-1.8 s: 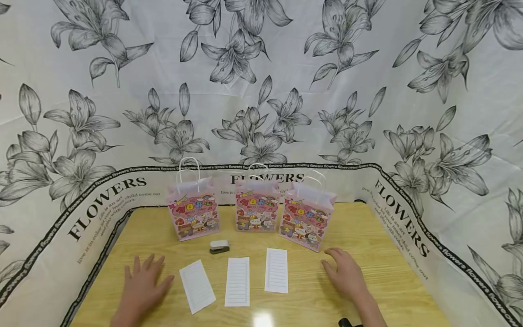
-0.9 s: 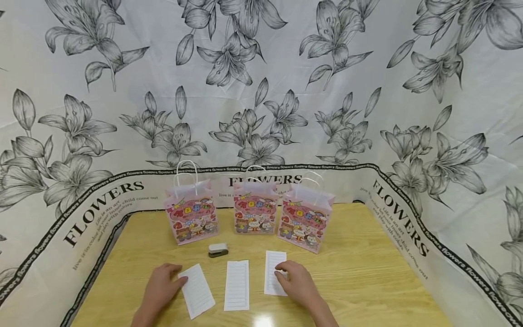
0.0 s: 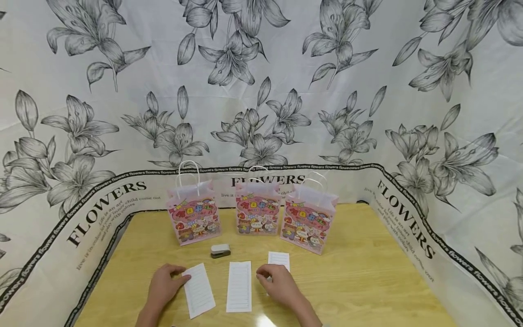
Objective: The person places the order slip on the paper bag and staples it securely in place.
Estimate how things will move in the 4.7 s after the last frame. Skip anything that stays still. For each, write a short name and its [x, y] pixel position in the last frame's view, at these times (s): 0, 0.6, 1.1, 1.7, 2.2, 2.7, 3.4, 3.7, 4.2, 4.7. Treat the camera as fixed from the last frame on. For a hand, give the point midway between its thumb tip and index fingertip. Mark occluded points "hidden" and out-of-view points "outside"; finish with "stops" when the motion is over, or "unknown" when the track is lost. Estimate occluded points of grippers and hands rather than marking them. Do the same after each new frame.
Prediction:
white order slip: [199, 290] [197, 286] [191, 264] [186, 229] [187, 219] [188, 218] [194, 218] stops
left hand: [197, 271] [193, 268] [185, 246] [185, 216] [186, 207] [185, 205] [191, 204] [188, 203] [191, 201] [193, 202]
right hand: [264, 273] [252, 269] [241, 241] [228, 210] [222, 200] [216, 195] [211, 195] stops

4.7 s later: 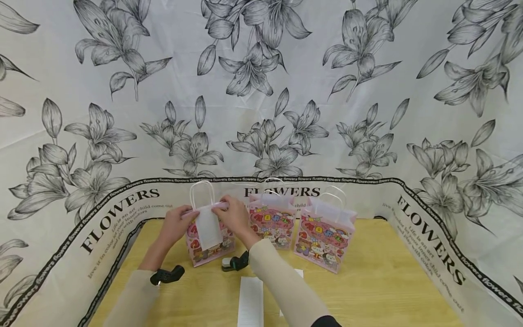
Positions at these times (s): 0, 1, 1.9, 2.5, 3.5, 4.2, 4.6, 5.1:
small white and gray stapler: [229, 264] [229, 264] [232, 264] [236, 255] [243, 238] [222, 208] [208, 206] [205, 207]
right hand: [224, 206] [238, 212] [240, 264] [242, 256] [244, 234] [224, 208] [211, 207] [210, 210]

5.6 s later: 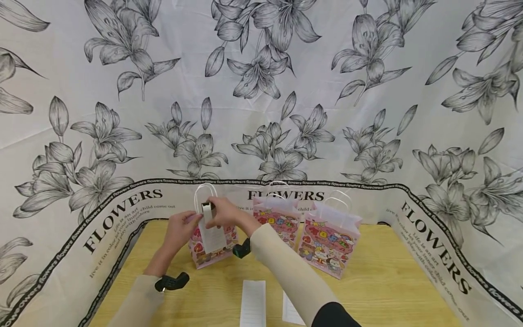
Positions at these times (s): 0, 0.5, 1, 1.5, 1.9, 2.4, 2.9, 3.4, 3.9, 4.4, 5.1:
white order slip: [213, 235] [213, 236] [212, 237] [213, 239] [212, 239] [214, 242] [210, 238] [211, 231] [210, 226] stops
small white and gray stapler: [208, 213] [207, 214] [206, 213] [205, 216] [205, 215] [204, 215] [203, 214] [206, 206] [231, 215] [240, 238] [274, 269]
left hand: [211, 214] [211, 216] [216, 217] [215, 219] [215, 218] [214, 217] [210, 217] [207, 214] [206, 211] [200, 208] [196, 232]
right hand: [214, 217] [213, 219] [213, 219] [215, 226] [214, 223] [213, 224] [212, 223] [210, 205] [229, 221] [240, 241] [273, 266]

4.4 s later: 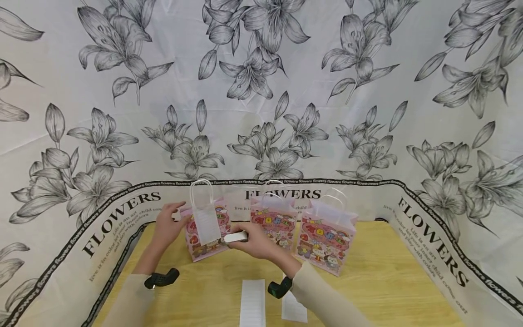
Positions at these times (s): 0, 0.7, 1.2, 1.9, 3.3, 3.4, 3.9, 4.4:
white order slip: [253, 304] [253, 304] [253, 304] [253, 304] [252, 302] [252, 303] [250, 301] [256, 266]
small white and gray stapler: [235, 237] [270, 266] [299, 271] [321, 288] stops
left hand: [197, 209] [194, 232] [216, 263] [233, 285] [252, 278] [251, 278] [252, 275] [256, 242]
right hand: [237, 240] [270, 264] [299, 268] [322, 281] [328, 279] [325, 275] [308, 243] [306, 214]

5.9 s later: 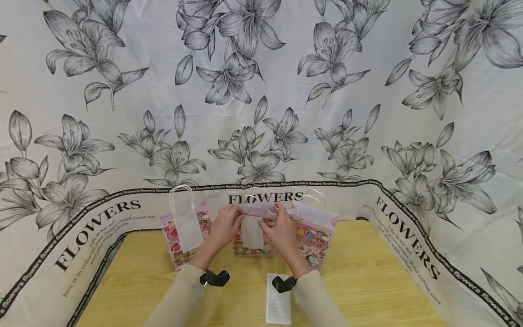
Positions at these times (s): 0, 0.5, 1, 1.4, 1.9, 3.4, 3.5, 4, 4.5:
right hand: [274, 211] [269, 216] [266, 214] [266, 210] [267, 210] [265, 209] [265, 209] [272, 211] [294, 253]

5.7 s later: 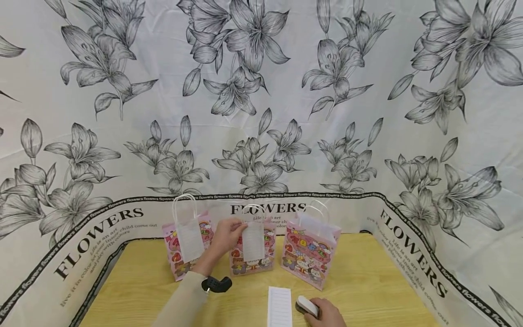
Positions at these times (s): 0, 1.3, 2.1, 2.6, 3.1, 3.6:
small white and gray stapler: [307, 306] [283, 273] [261, 228] [253, 217] [252, 215] [251, 221]
right hand: [313, 306] [285, 266] [267, 224] [258, 214] [257, 215] [258, 221]

